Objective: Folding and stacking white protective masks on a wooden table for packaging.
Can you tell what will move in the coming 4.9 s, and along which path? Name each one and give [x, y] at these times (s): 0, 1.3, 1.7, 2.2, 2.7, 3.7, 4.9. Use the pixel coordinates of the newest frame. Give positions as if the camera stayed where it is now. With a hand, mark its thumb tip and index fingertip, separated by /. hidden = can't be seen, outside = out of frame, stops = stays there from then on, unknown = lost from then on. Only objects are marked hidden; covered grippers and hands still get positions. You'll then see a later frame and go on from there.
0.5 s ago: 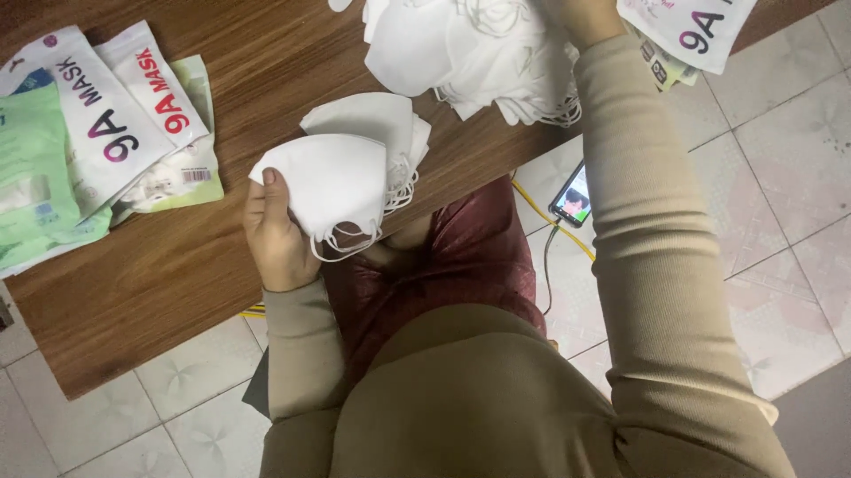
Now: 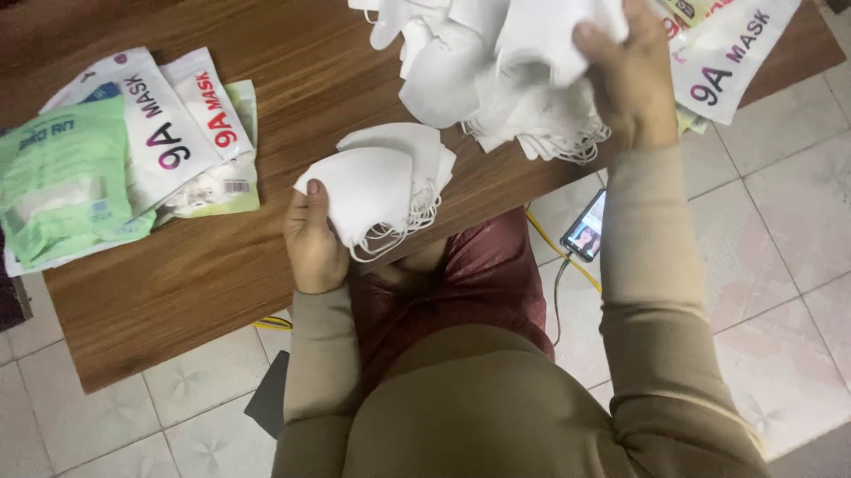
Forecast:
stack of folded white masks: [359, 194] [378, 194] [371, 190] [396, 175] [369, 174] [377, 169] [294, 184]
white folded mask: [556, 29] [380, 185] hidden hidden hidden hidden hidden
white folded mask: hidden [515, 2] outside [394, 154] [366, 160] hidden hidden
white folded mask: hidden hidden hidden [493, 3] [492, 3] [378, 153] hidden
left hand: [313, 181]/[323, 165] [335, 187]/[343, 170] [329, 183]/[337, 168] [344, 163]/[352, 154] [322, 176]/[324, 154] [327, 168]/[334, 155] [257, 198]/[253, 176]
right hand: [570, 15]/outside [531, 15]/outside outside [437, 135]/[440, 133] [510, 13]/outside [417, 149]/[422, 145] [432, 143]/[492, 87]

